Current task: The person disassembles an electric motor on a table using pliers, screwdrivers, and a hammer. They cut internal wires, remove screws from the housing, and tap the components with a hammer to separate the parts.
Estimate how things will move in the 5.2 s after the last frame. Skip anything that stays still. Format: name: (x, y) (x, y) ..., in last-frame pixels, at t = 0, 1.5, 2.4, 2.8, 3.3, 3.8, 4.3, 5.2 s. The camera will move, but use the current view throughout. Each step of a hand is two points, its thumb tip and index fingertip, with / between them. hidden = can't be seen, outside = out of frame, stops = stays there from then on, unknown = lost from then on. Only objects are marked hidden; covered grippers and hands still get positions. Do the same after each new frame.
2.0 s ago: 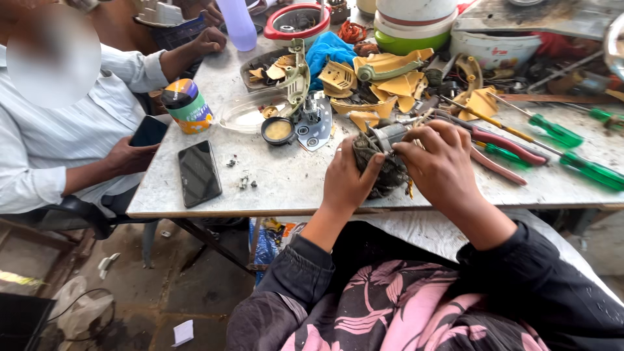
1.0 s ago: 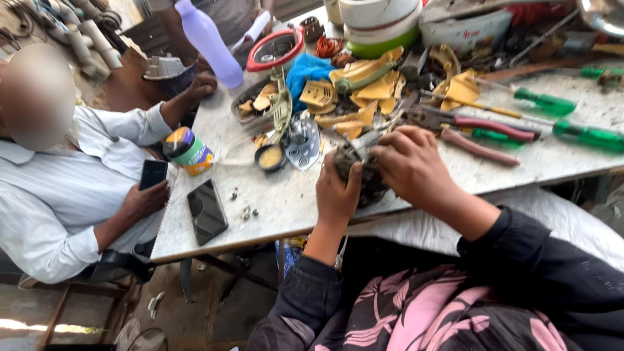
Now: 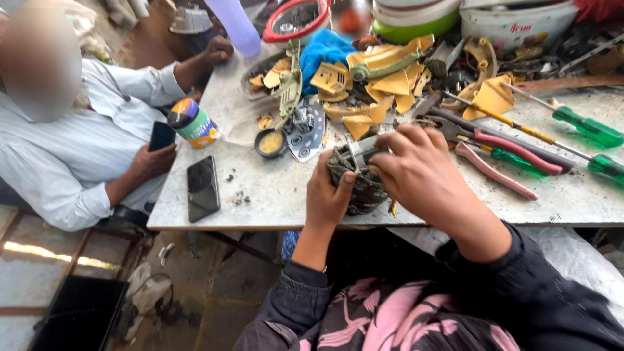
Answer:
electric motor partly wrapped in dark cloth: (361, 175) (366, 160) (370, 165) stops
right hand: (379, 174)/(374, 162) (370, 179)/(365, 166) (403, 162)/(401, 150) (526, 129)/(521, 117) (599, 122)/(590, 100) (607, 138)/(593, 127) outside outside

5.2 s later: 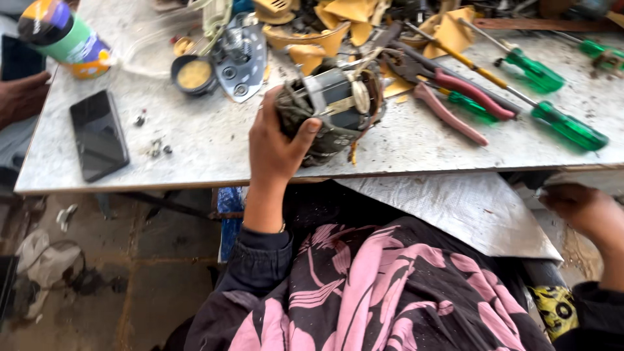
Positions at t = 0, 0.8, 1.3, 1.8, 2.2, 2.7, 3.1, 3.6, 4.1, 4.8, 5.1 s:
electric motor partly wrapped in dark cloth: (331, 109) (322, 108) (319, 105) (334, 105) (332, 104) (334, 104) (333, 106) (340, 105) (341, 110) (336, 105) (336, 102)
pliers with red and pink handles: (444, 94) (444, 94) (444, 94) (444, 94) (438, 73) (465, 88) (372, 144) (332, 182) (408, 163) (397, 151) (391, 146)
left hand: (317, 121)/(288, 87) (295, 111)/(283, 79) (301, 107)/(286, 79) (301, 105)/(289, 80) (309, 102)/(292, 80) (303, 95)/(289, 88) (300, 99)/(290, 89) (310, 104)/(295, 89) (317, 103)/(301, 89) (313, 98)/(296, 85) (313, 96)/(296, 83)
right hand: (542, 200)/(544, 192) (338, 111)/(333, 98) (331, 110)/(328, 102) (453, 131)/(483, 77) (450, 111)/(462, 69) (471, 129)/(468, 93) (396, 174)/(405, 132) (365, 227)/(355, 176) (449, 204)/(422, 166) (436, 187)/(407, 148) (434, 181)/(406, 145)

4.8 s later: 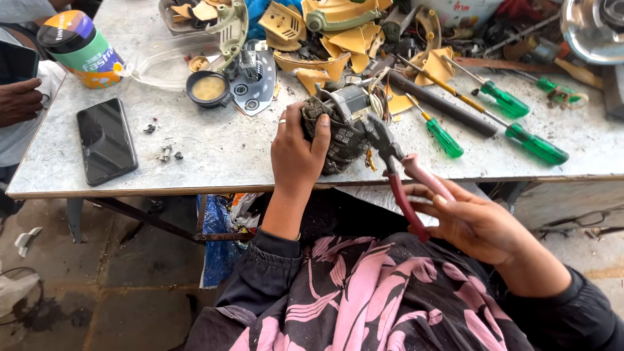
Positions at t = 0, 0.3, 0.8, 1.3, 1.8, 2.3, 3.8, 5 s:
pliers with red and pink handles: (400, 166) (393, 161) (394, 152) (397, 151) (376, 171) (381, 168) (381, 171) (364, 166)
right hand: (438, 196)/(407, 164) (437, 190)/(406, 162) (439, 179)/(409, 150) (447, 174)/(419, 149) (405, 205)/(386, 175) (407, 202)/(388, 174) (422, 199)/(391, 179) (373, 193)/(378, 161)

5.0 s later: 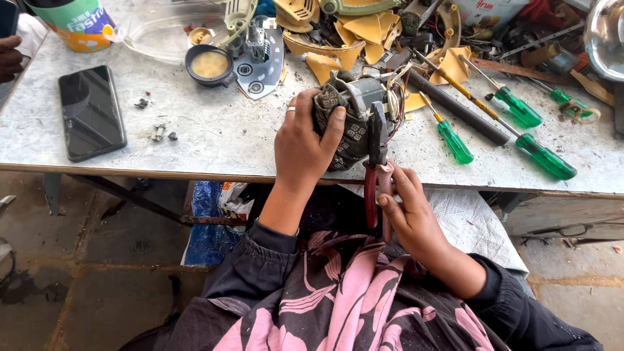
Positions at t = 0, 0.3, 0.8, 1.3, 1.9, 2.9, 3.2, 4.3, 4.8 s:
electric motor partly wrapped in dark cloth: (356, 117) (356, 117) (354, 118) (354, 118) (359, 117) (363, 119) (355, 120) (367, 135) (366, 139)
pliers with red and pink handles: (378, 168) (377, 167) (405, 165) (389, 160) (390, 160) (394, 163) (408, 179) (441, 212) (436, 221)
left hand: (342, 109)/(319, 92) (342, 109)/(318, 93) (341, 108)/(320, 91) (333, 106)/(319, 92) (331, 104)/(321, 93) (349, 109)/(324, 98) (357, 117)/(324, 104) (373, 134)/(341, 74) (374, 118)/(362, 82)
right hand: (382, 197)/(389, 162) (373, 204)/(385, 159) (415, 208)/(403, 190) (399, 203)/(390, 153) (405, 192)/(392, 140) (403, 199)/(394, 148) (417, 227)/(397, 177) (468, 262)/(424, 214) (466, 269)/(418, 219)

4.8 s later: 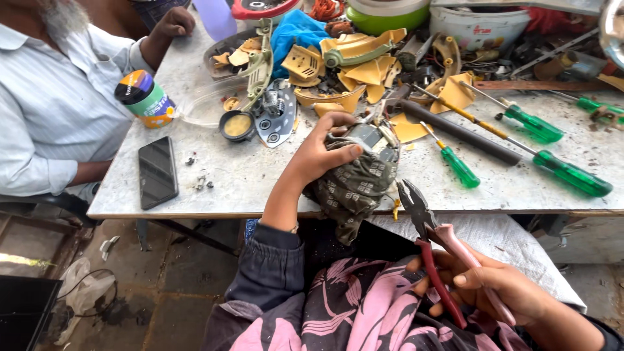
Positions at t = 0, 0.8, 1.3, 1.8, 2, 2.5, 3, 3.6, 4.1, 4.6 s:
electric motor partly wrapped in dark cloth: (358, 168) (360, 174) (359, 177) (359, 172) (358, 174) (353, 175) (344, 178) (343, 177) (343, 180) (347, 171)
pliers with red and pink handles: (434, 237) (428, 236) (410, 222) (400, 214) (401, 212) (401, 212) (403, 214) (402, 215) (407, 222) (414, 166)
left hand: (357, 151)/(352, 121) (353, 166)/(326, 150) (360, 184)/(331, 123) (365, 184)/(332, 122) (364, 184)/(339, 126) (360, 183)/(315, 120) (361, 185)/(365, 161) (359, 184)/(363, 162) (372, 178)/(360, 161) (361, 166)/(318, 129)
right hand: (462, 282)/(422, 236) (471, 282)/(412, 238) (444, 263)/(395, 220) (422, 255)/(384, 215) (426, 251)/(386, 211) (434, 252)/(384, 209) (436, 253)/(389, 212) (430, 253)/(390, 216) (423, 267)/(397, 245) (428, 191)/(417, 150)

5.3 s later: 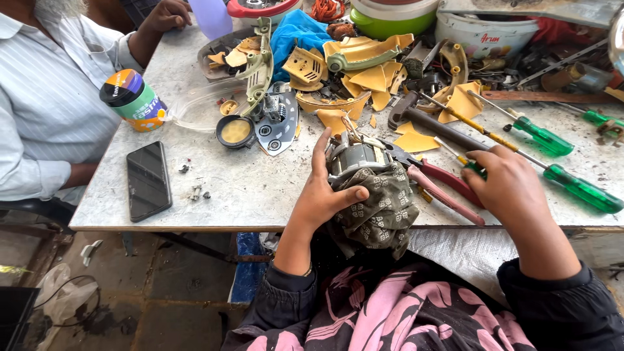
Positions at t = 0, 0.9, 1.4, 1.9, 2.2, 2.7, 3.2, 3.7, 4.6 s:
small green screwdriver with yellow-sleeved shaft: (468, 164) (409, 229) (417, 225) (426, 230) (416, 234) (407, 234) (403, 229) (404, 232) (410, 218)
left hand: (366, 196)/(326, 127) (368, 185)/(322, 131) (345, 210)/(308, 195) (341, 219)/(327, 220) (312, 187)/(316, 181) (370, 184)/(364, 176) (349, 179)/(343, 155) (367, 180)/(360, 163) (374, 211)/(386, 201)
right hand: (465, 171)/(471, 155) (409, 225)/(399, 208) (418, 224)/(406, 208) (422, 230)/(412, 213) (411, 242)/(404, 226) (406, 239)/(400, 224) (399, 238)/(395, 221) (397, 243)/(393, 223) (419, 233)/(402, 202)

